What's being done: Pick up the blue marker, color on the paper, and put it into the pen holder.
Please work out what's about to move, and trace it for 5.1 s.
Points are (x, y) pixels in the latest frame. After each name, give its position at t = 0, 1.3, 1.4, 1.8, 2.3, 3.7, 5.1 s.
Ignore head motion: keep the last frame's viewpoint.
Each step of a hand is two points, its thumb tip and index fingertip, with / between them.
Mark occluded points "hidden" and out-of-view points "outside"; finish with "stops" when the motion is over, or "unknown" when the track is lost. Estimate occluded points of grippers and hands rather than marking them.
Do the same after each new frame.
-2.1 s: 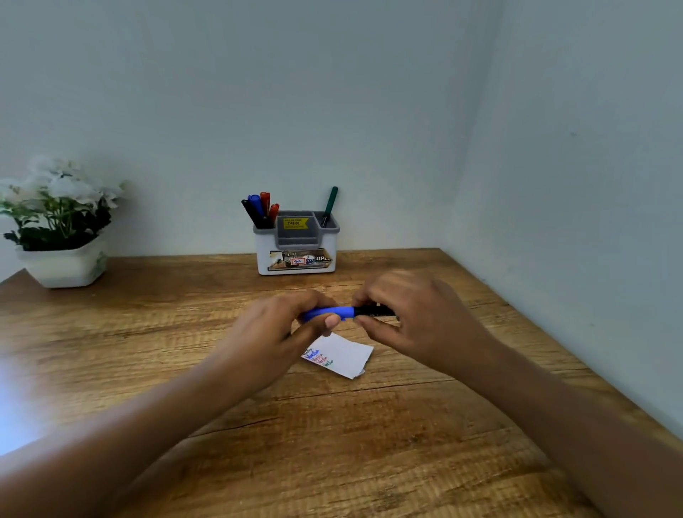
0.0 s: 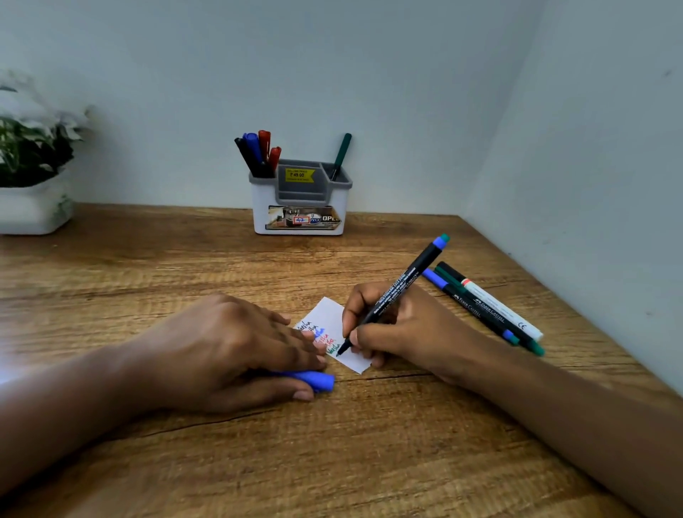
blue-capped black marker: (395, 293) (393, 290) (393, 290) (394, 287) (393, 284) (434, 252) (462, 166)
left hand: (298, 394)/(314, 371) (302, 388)/(317, 370) (304, 384)/(319, 368) (303, 385)/(321, 368) (305, 387)/(323, 368) (316, 317)/(331, 311) (306, 176)/(290, 159)
right hand: (348, 336)/(345, 335) (348, 333)/(345, 335) (350, 333)/(347, 333) (348, 328)/(348, 331) (348, 324)/(347, 327) (371, 267)/(360, 268) (428, 171)/(415, 188)

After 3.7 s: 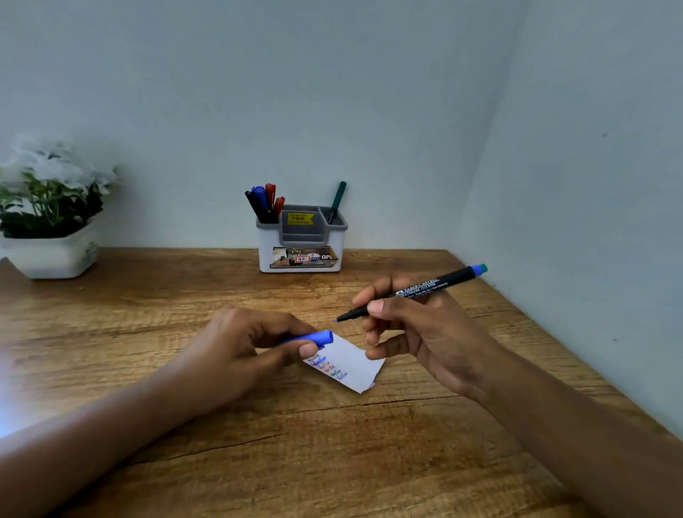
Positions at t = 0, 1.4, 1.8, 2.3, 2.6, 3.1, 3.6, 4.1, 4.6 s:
blue-capped black marker: (414, 292) (434, 221) (366, 175) (344, 202) (339, 202) stops
blue-capped black marker: (453, 332) (453, 332) (453, 332) (453, 332) (453, 332) (453, 332) (453, 332) (411, 325) (386, 318)
left hand: (318, 348)/(330, 342) (307, 226)/(294, 211) (298, 253)/(235, 210) (287, 255)/(261, 219) (286, 256)/(261, 220) (288, 262)/(255, 225) (309, 333)/(320, 310) (318, 349)/(336, 325) (352, 315)/(353, 333)
right hand: (364, 303)/(354, 305) (409, 223)/(399, 236) (375, 175)/(376, 187) (347, 197)/(358, 190) (325, 210)/(342, 203) (348, 205)/(369, 189) (437, 316)/(444, 309) (405, 332)/(412, 325) (386, 326)/(385, 316)

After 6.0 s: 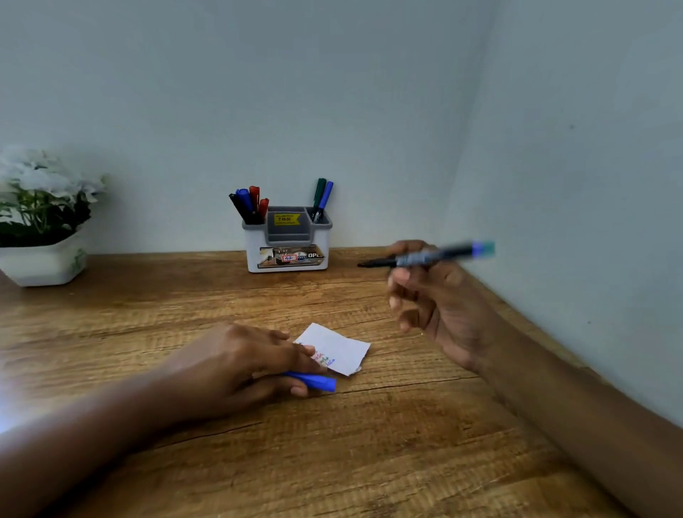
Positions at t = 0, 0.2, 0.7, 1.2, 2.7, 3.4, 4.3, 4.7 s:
blue-capped black marker: (427, 256) (397, 309) (384, 312) (383, 314) (382, 312) (383, 310) (383, 307) (406, 290)
left hand: (309, 386)/(332, 363) (309, 388)/(332, 371) (294, 396)/(309, 386) (308, 392)/(330, 376) (308, 398)/(330, 378) (308, 399)/(330, 377) (309, 397)/(329, 380) (308, 380)/(325, 360)
right hand: (388, 274)/(384, 255) (351, 306)/(352, 307) (341, 342)/(340, 342) (344, 352)/(340, 348) (342, 348)/(340, 350) (344, 343)/(343, 348) (344, 337)/(346, 342) (354, 310)/(362, 303)

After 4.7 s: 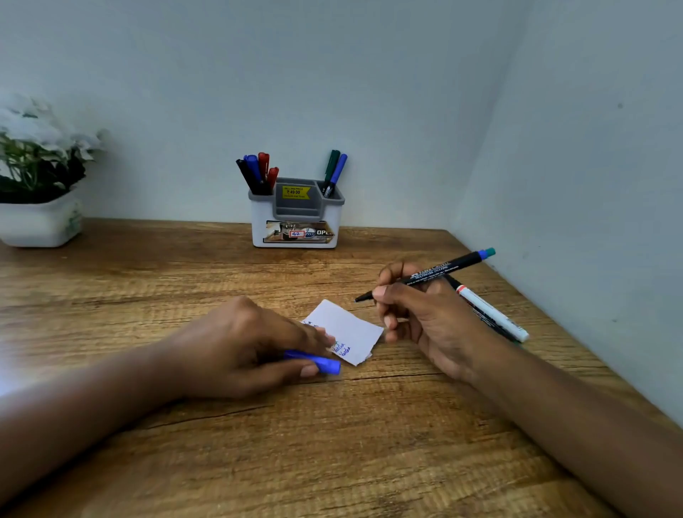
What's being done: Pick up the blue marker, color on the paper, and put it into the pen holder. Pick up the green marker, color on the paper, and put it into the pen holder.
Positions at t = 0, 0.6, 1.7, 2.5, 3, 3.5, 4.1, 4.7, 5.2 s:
blue-capped black marker: (427, 274) (419, 269) (401, 162) (335, 176) stops
green-capped black marker: (482, 316) (482, 316) (482, 316) (482, 316) (482, 316) (482, 316) (394, 304) (392, 282) (441, 260)
left hand: (317, 365)/(335, 344) (323, 296)/(333, 304) (280, 216)/(231, 183) (284, 225)/(251, 185) (285, 234)/(250, 199) (310, 310)/(308, 270) (340, 295)/(337, 239) (357, 290)/(346, 311) (318, 298)/(325, 298)
right hand: (368, 293)/(378, 286) (376, 277)/(375, 279) (392, 151)/(388, 180) (327, 182)/(342, 176) (359, 197)/(373, 192) (450, 306)/(464, 298) (385, 317)/(386, 305) (381, 285)/(375, 280) (422, 256)/(412, 232)

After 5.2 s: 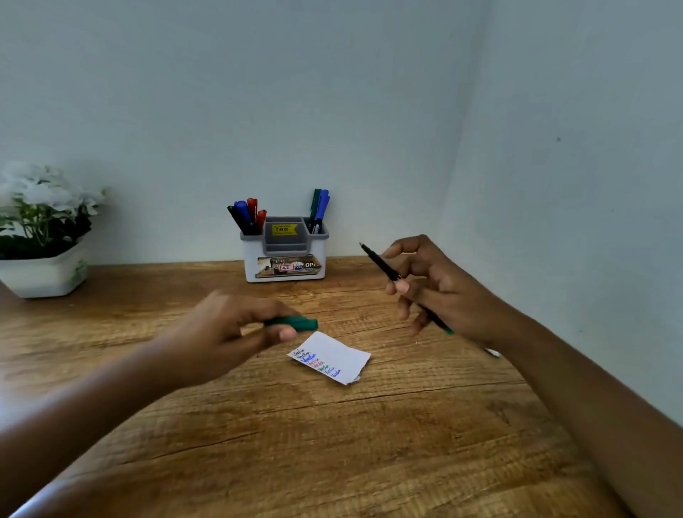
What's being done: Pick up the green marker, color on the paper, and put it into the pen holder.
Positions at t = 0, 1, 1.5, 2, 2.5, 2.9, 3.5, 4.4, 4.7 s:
green-capped black marker: (406, 287) (393, 328) (388, 329) (388, 329) (387, 327) (390, 323) (390, 322) (412, 295) (402, 289)
left hand: (297, 329)/(308, 328) (309, 400)/(334, 384) (307, 395)/(326, 384) (309, 393)/(325, 384) (313, 392)/(334, 381) (314, 392)/(336, 380) (314, 393)/(337, 381) (314, 356)/(332, 354) (302, 323)/(320, 340)
right hand: (394, 284)/(383, 263) (351, 365)/(347, 362) (347, 370)/(344, 367) (350, 369)/(346, 367) (350, 366)/(347, 367) (350, 363)/(348, 364) (350, 360)/(348, 362) (361, 317)/(365, 309) (368, 288)/(347, 300)

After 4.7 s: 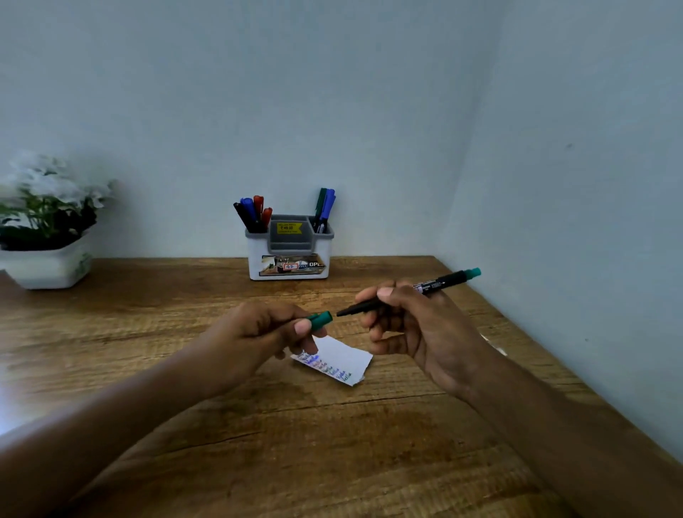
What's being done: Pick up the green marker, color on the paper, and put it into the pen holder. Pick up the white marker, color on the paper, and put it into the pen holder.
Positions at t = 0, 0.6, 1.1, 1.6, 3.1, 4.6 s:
green-capped black marker: (410, 293) (356, 281) (401, 165) (355, 198) (331, 217) (331, 217)
white marker with black cap: (491, 343) (491, 343) (491, 343) (491, 343) (476, 335) (429, 326)
left hand: (307, 323)/(325, 340) (318, 298)/(334, 326) (294, 224)/(289, 217) (281, 260)/(233, 225) (315, 336)/(323, 311) (324, 311)/(315, 297)
right hand: (374, 291)/(353, 301) (330, 274)/(345, 289) (384, 163)/(376, 189) (353, 199)/(358, 199) (442, 331)/(454, 320) (363, 309)/(372, 329)

